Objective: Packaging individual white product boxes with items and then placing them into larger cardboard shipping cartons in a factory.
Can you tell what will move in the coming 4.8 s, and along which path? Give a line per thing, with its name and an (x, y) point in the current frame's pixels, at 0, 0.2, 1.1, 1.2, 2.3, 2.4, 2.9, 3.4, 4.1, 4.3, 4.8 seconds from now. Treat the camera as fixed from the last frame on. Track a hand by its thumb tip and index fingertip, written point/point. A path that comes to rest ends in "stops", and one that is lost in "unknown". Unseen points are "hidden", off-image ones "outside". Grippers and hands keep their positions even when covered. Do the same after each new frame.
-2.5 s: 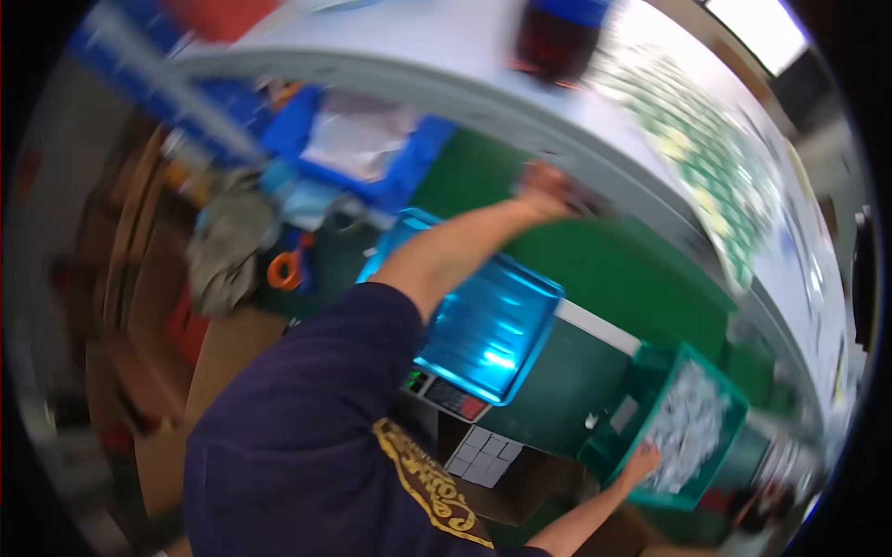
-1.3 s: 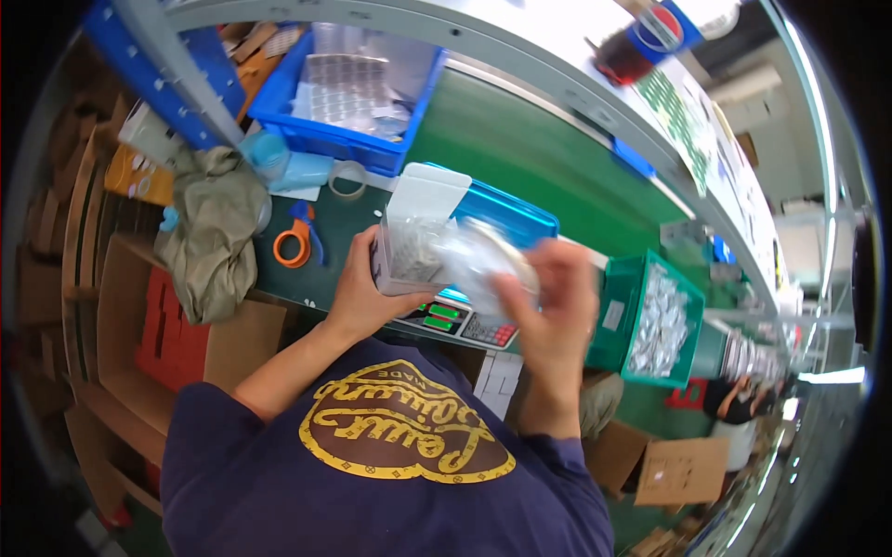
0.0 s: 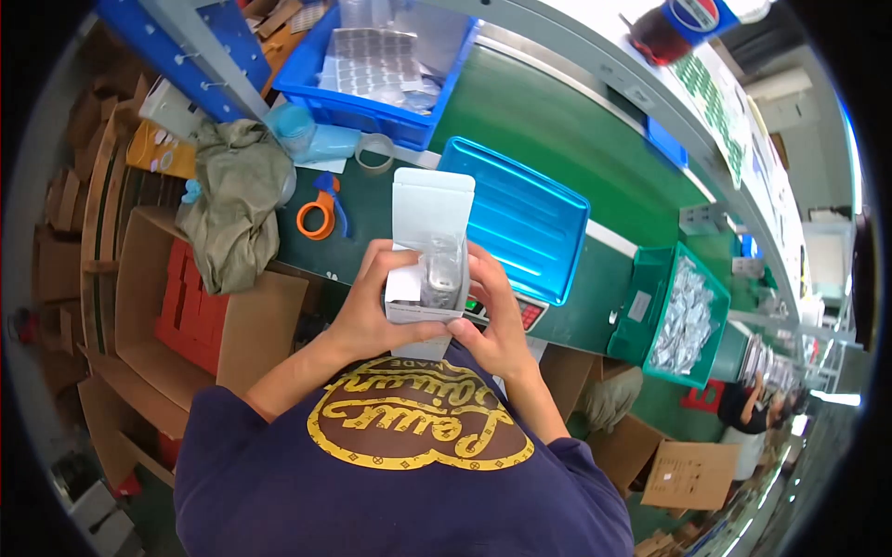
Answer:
white product box: (426, 272) (441, 285) (456, 297) (457, 296) (449, 312) (452, 309) (434, 301) (456, 193) (464, 194) (466, 195) (472, 197)
white product box: (701, 219) (701, 219) (701, 219) (701, 219) (701, 219) (701, 219) (701, 219) (701, 219) (701, 219) (730, 234) (671, 257)
small clear accessory packet: (443, 274) (460, 267) hidden hidden hidden hidden hidden hidden hidden hidden hidden
small clear accessory packet: hidden hidden hidden hidden hidden hidden hidden hidden (643, 346) (659, 358) (670, 265)
left hand: (441, 327)/(416, 249) (451, 329)/(442, 263) (469, 320)/(454, 218) (469, 320)/(456, 217) (456, 337)/(458, 244) (460, 334)/(464, 244) (449, 303)/(427, 230) (458, 159)/(446, 141) (648, 183)/(645, 145) (653, 198)/(661, 175) (636, 271)/(653, 217)
right hand: (444, 324)/(468, 257) (458, 319)/(477, 259) (478, 286)/(484, 242) (471, 291)/(479, 244) (474, 313)/(459, 280) (467, 306)/(454, 270) (451, 275)/(456, 265) (570, 249)/(574, 239) (646, 342)/(658, 340) (658, 356)/(663, 359) (672, 267)/(689, 259)

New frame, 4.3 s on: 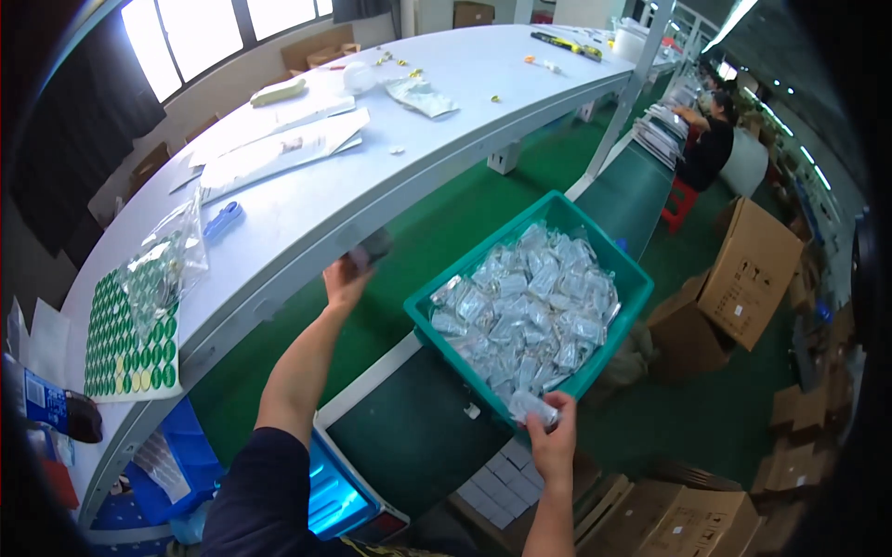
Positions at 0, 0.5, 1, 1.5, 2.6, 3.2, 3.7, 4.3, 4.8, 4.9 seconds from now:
white product box: (369, 251) (272, 505) outside outside (271, 489) (277, 502) stops
small clear accessory packet: (532, 408) (290, 493) hidden hidden hidden hidden hidden hidden hidden hidden
left hand: (366, 272)/(343, 249) (341, 463)/(273, 426) outside outside (248, 483)/(220, 465) (251, 489)/(215, 472) (486, 521)/(473, 514) (616, 408)/(611, 410) (517, 278)/(479, 274) (474, 244)/(429, 239)
right hand: (527, 412)/(542, 397) (299, 484)/(287, 469) outside outside (288, 480)/(284, 445) (617, 513)/(617, 500) (620, 485)/(615, 482) (654, 360)/(648, 356) (591, 304)/(579, 297) (595, 301)/(589, 291)

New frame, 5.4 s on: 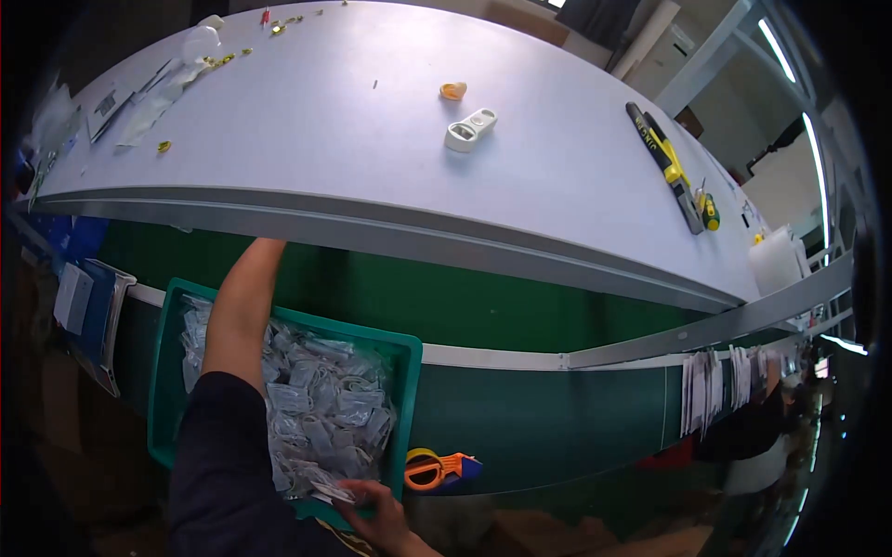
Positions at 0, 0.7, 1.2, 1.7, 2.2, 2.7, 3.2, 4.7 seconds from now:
white product box: (284, 330) (294, 434) outside outside (179, 540) (76, 308) (86, 305) (86, 305)
white product box: (599, 239) (599, 239) (599, 239) (599, 239) (599, 239) (599, 239) (599, 239) (152, 482)
small clear accessory packet: (329, 489) (257, 508) (189, 517) hidden hidden hidden hidden hidden
left hand: (337, 237)/(334, 195) (307, 437)/(257, 375) outside/(185, 503) outside/(183, 522) outside/(143, 491) (90, 325)/(75, 308) (133, 351)/(129, 338) (196, 522)/(135, 456)
right hand: (340, 504)/(350, 489) (309, 469)/(297, 435) outside/(203, 513) (185, 545)/(176, 528) (174, 516)/(164, 496) (279, 459)/(282, 474) (530, 357)/(537, 341) (315, 399)/(312, 391)

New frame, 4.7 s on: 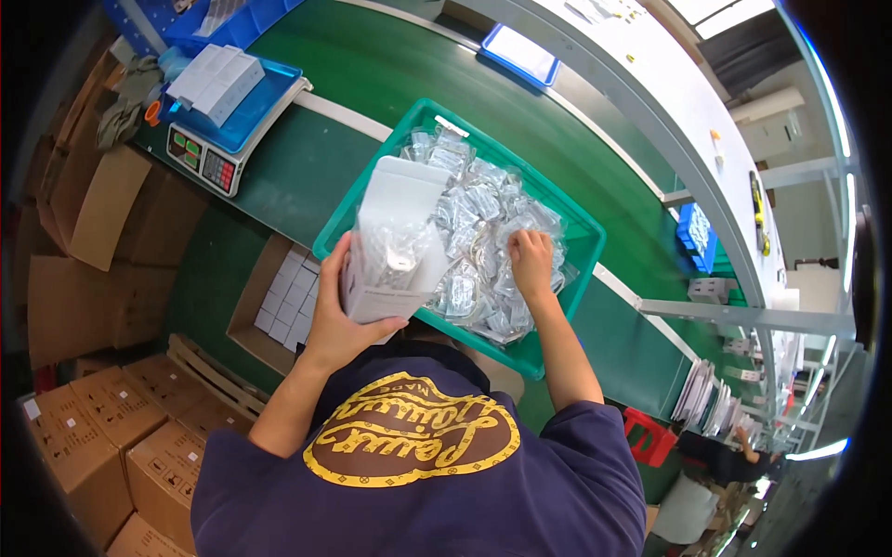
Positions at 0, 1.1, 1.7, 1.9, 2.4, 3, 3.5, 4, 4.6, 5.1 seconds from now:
white product box: (393, 265) (425, 326) (434, 349) (434, 345) (413, 261) (239, 99) (250, 106) stops
white product box: (711, 290) (711, 290) (711, 290) (711, 290) (711, 290) (711, 290) (685, 278) (655, 265) (461, 238) (434, 285)
small clear accessory packet: (521, 234) (452, 292) hidden hidden hidden hidden hidden hidden hidden hidden
left hand: (403, 324)/(347, 237) (424, 370)/(386, 279) (443, 366)/(441, 302) (440, 359)/(418, 282) (403, 314)/(367, 236) (231, 108)/(225, 89) (315, 170)/(307, 145) (539, 251)/(551, 236) (453, 266)/(416, 205) (423, 346)/(395, 243)
right hand: (515, 247)/(519, 239) (445, 342)/(486, 285) (459, 319)/(456, 304) (458, 309)/(437, 288) (419, 247)/(426, 221) (611, 300)/(622, 288) (677, 271)/(687, 272) (667, 276)/(672, 273) (524, 280)/(540, 260) (525, 294)/(583, 263)

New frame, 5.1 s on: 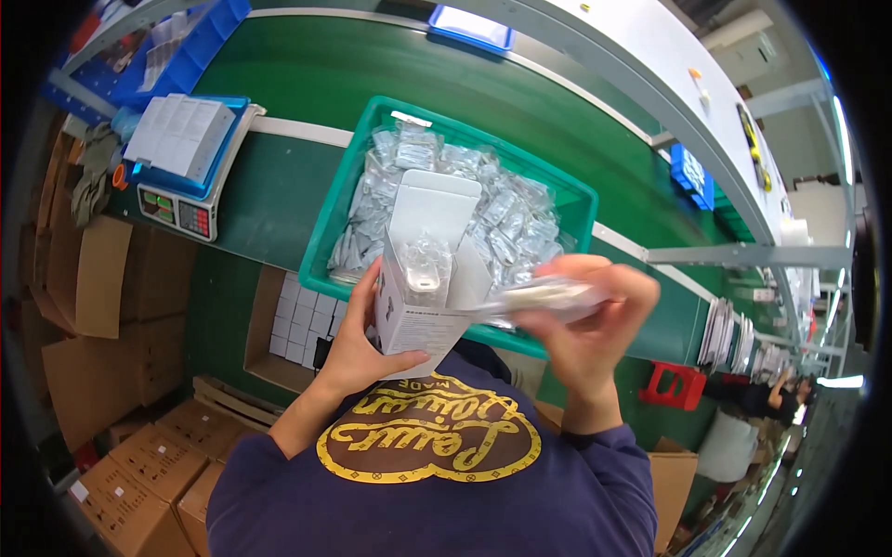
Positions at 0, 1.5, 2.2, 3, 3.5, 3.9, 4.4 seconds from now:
white product box: (422, 299) (496, 353) (454, 349) (171, 111) (178, 117) stops
left hand: (425, 359)/(375, 260) (478, 360)/(477, 313) (450, 353)/(435, 287) (170, 132)/(148, 107) (305, 309)/(297, 298) (321, 411)/(313, 397) (225, 435)/(223, 429)
right hand: (516, 300)/(575, 259) (496, 302)/(500, 265) (469, 342)/(450, 307) (534, 260)/(535, 244) (479, 281)/(489, 257) (488, 267)/(496, 256) (267, 293)/(260, 293)

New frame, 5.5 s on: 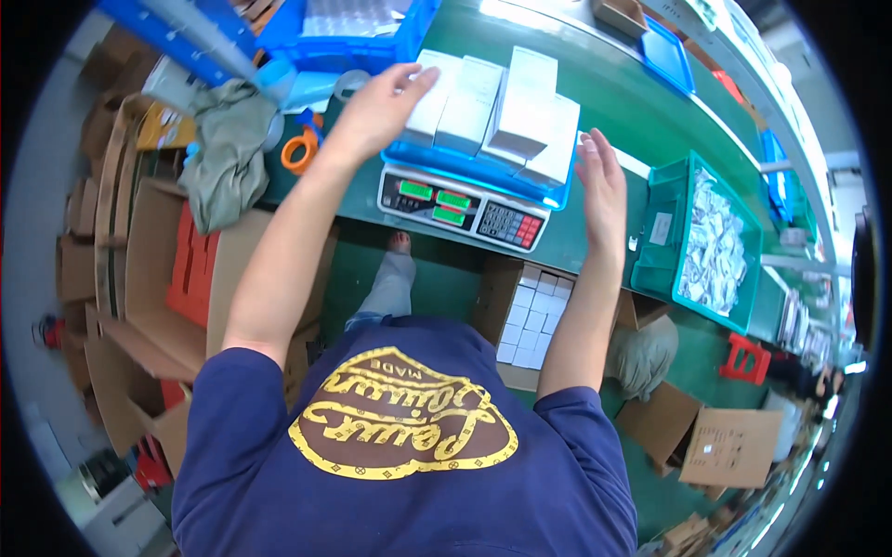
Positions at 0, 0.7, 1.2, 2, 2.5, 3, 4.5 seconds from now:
white product box: (429, 97) (429, 97) (424, 133) (517, 244) (534, 306) (567, 307) (567, 307)
white product box: (470, 106) (470, 106) (471, 139) (542, 304) (542, 338) (563, 332) (563, 332)
white product box: (505, 145) (505, 145) (513, 159) (571, 355) (549, 367) (558, 354) (558, 354)
white product box: (555, 142) (553, 147) (558, 160) (636, 391) (584, 396) (575, 383) hidden
white product box: (524, 100) (362, 89) (386, 108) (535, 195) (557, 292) (595, 300) (594, 331)
open cardboard carton of white boxes: (530, 320) (530, 320) (530, 320) (530, 320) (530, 320) (530, 320) (564, 361)
left hand: (432, 87)/(419, 81) (361, 114)/(352, 80) (399, 101)/(391, 102) (512, 206)/(512, 162) (573, 304)/(568, 286) (611, 299)/(622, 287) (600, 309)/(601, 309)
right hand: (587, 143)/(591, 133) (548, 143)/(578, 130) (547, 145)/(570, 149) (647, 425)/(648, 406) (594, 407)/(587, 407) (570, 401)/(579, 413) (547, 413)/(540, 412)

